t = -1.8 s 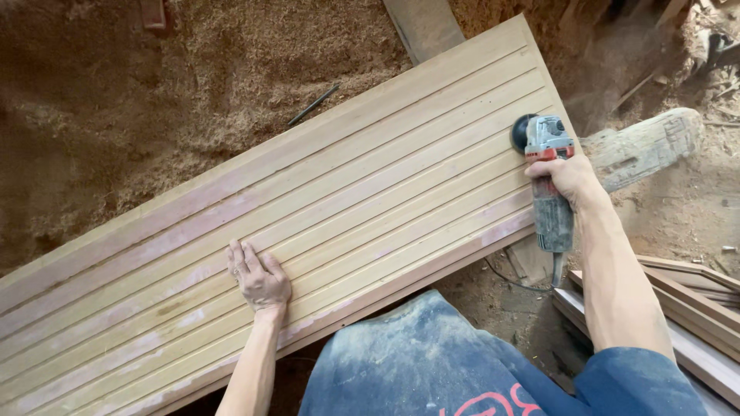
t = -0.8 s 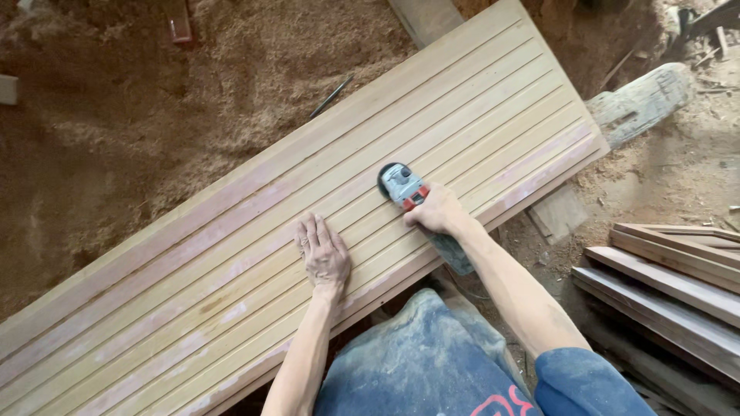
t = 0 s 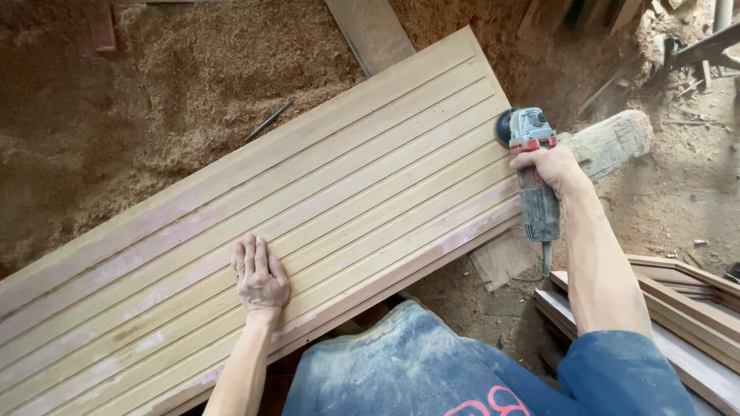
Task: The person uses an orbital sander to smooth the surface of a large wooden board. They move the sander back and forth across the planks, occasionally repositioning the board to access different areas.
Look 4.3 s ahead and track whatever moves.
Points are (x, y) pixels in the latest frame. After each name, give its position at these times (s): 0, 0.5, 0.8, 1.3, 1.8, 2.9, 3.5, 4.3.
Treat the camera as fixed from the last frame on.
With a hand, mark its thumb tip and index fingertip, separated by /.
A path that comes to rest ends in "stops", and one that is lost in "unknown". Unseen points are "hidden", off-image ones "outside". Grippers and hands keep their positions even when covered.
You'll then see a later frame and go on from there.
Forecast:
gray and red corded sander: (534, 171) (374, 232) (254, 287) (311, 250) (468, 173) (273, 319) (325, 294) (529, 191)
left hand: (272, 255)/(261, 237) (265, 257)/(247, 239) (203, 286)/(183, 273) (211, 283)/(181, 274) (234, 270)/(201, 258) (193, 293)/(188, 273) (235, 282)/(205, 263) (252, 276)/(216, 258)
right hand: (514, 163)/(516, 152) (354, 239)/(363, 226) (233, 301)/(254, 270) (293, 261)/(307, 238) (449, 172)/(451, 164) (253, 335)/(277, 296) (303, 305)/(327, 274) (511, 189)/(515, 183)

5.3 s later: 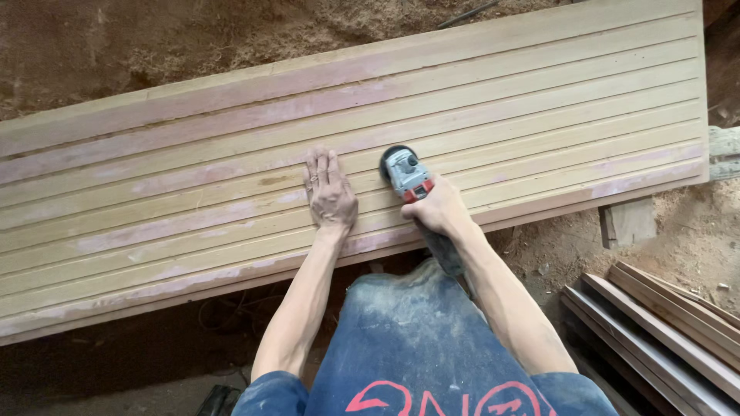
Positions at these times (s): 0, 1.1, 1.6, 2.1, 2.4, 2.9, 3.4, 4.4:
gray and red corded sander: (422, 206) (690, 174) (739, 176) (616, 204) (617, 205) (463, 226) (537, 221) (450, 218)
left hand: (341, 177)/(329, 152) (498, 155)/(476, 119) (497, 155)/(476, 118) (490, 158)/(469, 125) (429, 174)/(412, 146) (361, 179)/(344, 156) (369, 185)/(348, 164) (353, 174)/(335, 154)
right hand: (405, 213)/(420, 191) (669, 166)/(674, 159) (725, 164)/(726, 160) (603, 206)/(612, 182) (599, 201)/(603, 193) (447, 232)/(461, 208) (518, 222)/(527, 210) (432, 224)/(445, 203)

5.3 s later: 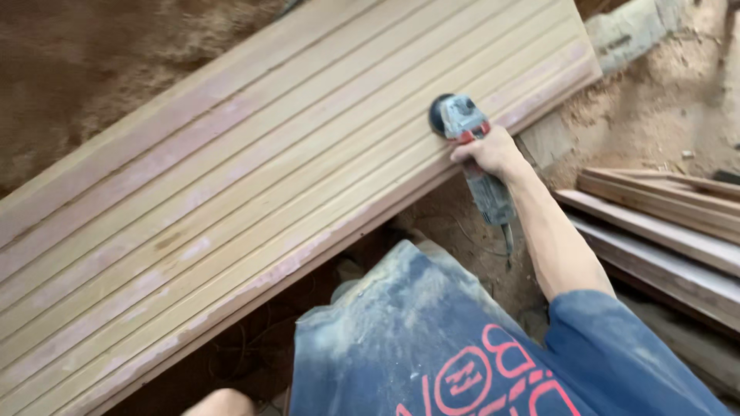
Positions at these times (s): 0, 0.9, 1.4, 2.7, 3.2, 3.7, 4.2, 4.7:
gray and red corded sander: (476, 156) (496, 141) (354, 205) (595, 90) (521, 135) (376, 209) (462, 164) (582, 109)
left hand: (310, 278)/(305, 239) (237, 195)/(217, 185) (226, 201)/(207, 186) (295, 160)/(263, 141) (294, 161)/(261, 142) (285, 163)/(270, 143) (314, 167)/(279, 144) (309, 172)/(277, 150)
right hand: (452, 155)/(457, 146) (475, 137)/(480, 129) (335, 217)/(345, 191) (574, 87)/(575, 79) (502, 138)/(506, 123) (367, 224)/(381, 191) (448, 173)/(462, 151) (563, 111)/(566, 101)

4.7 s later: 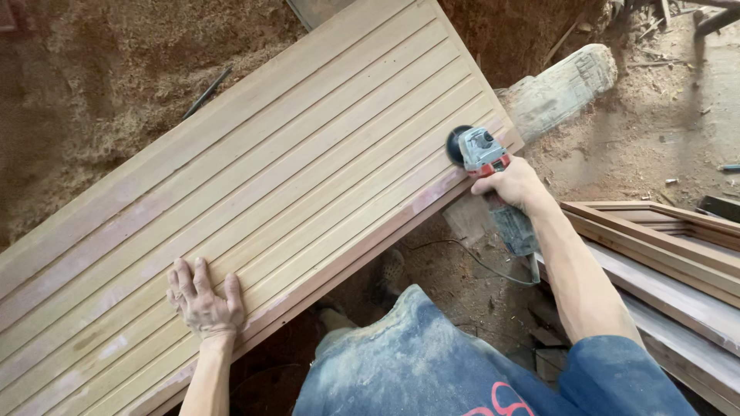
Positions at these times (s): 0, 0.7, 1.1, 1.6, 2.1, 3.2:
gray and red corded sander: (496, 186) (484, 192) (327, 287) (424, 230) (513, 167) (418, 242)
left hand: (234, 277)/(200, 260) (237, 277)/(205, 260) (232, 273)/(207, 255) (229, 270)/(203, 253) (225, 269)/(199, 254) (272, 259)/(245, 233)
right hand: (477, 190)/(482, 177) (464, 192)/(469, 181) (310, 306)/(332, 269) (404, 238)/(416, 214) (495, 166)/(497, 157) (400, 249)/(418, 225)

